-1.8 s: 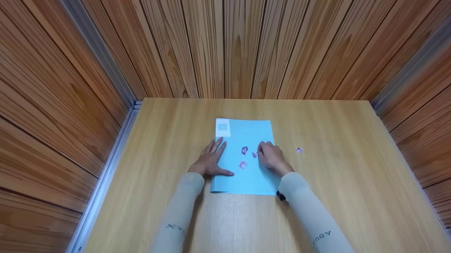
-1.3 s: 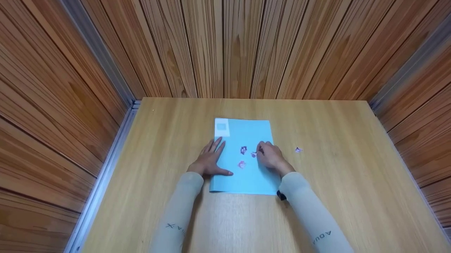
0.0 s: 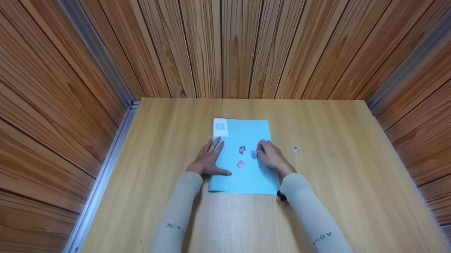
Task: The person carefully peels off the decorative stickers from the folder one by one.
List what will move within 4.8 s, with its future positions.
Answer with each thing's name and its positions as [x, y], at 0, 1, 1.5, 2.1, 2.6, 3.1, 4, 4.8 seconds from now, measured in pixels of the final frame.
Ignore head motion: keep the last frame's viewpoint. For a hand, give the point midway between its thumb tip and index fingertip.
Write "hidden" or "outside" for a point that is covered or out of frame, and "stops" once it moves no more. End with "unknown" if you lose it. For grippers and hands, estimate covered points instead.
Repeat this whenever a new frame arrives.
blue and lilac character sticker: [254, 154] [263, 154] [277, 154] [300, 156] [306, 156] [306, 157] [306, 156] hidden
right hand: [260, 150] [271, 151] [285, 152] [307, 157] [312, 156] stops

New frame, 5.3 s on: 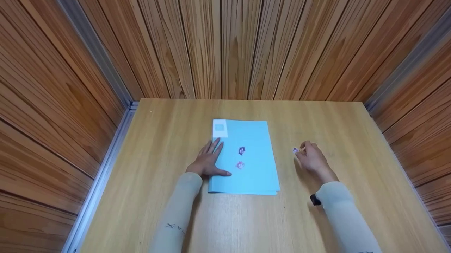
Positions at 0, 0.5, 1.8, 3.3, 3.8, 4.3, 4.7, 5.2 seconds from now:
right hand: [301, 150] [279, 149] [251, 148] stops

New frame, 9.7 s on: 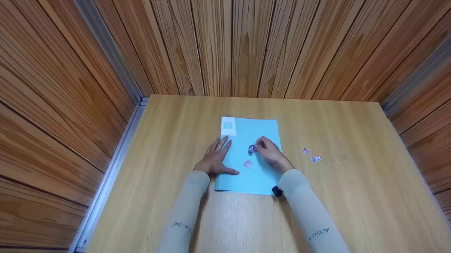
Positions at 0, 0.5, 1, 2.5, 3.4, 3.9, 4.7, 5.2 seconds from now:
dark purple character sticker: [252, 149] [254, 150] [260, 148] [295, 140] stops
right hand: [259, 146] [262, 147] [267, 147] [301, 140] stops

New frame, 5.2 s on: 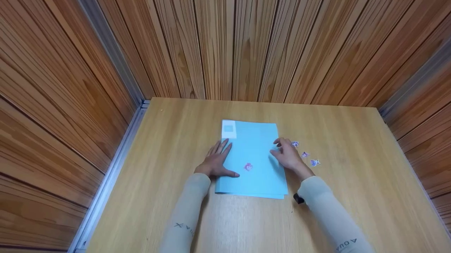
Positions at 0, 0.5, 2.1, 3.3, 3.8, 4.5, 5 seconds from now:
right hand: [276, 147] [261, 156] [253, 164] [253, 163] [253, 164] [253, 164] [255, 161]

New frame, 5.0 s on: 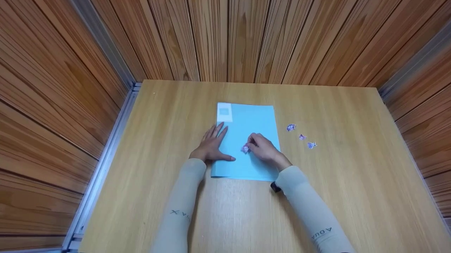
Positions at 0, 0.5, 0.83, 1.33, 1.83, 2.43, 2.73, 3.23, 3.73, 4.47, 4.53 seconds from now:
pink character sticker: [245, 149] [245, 148] [245, 148] [247, 147] [248, 147] [258, 146] [264, 146] [277, 147] [292, 148] [301, 151] [301, 150]

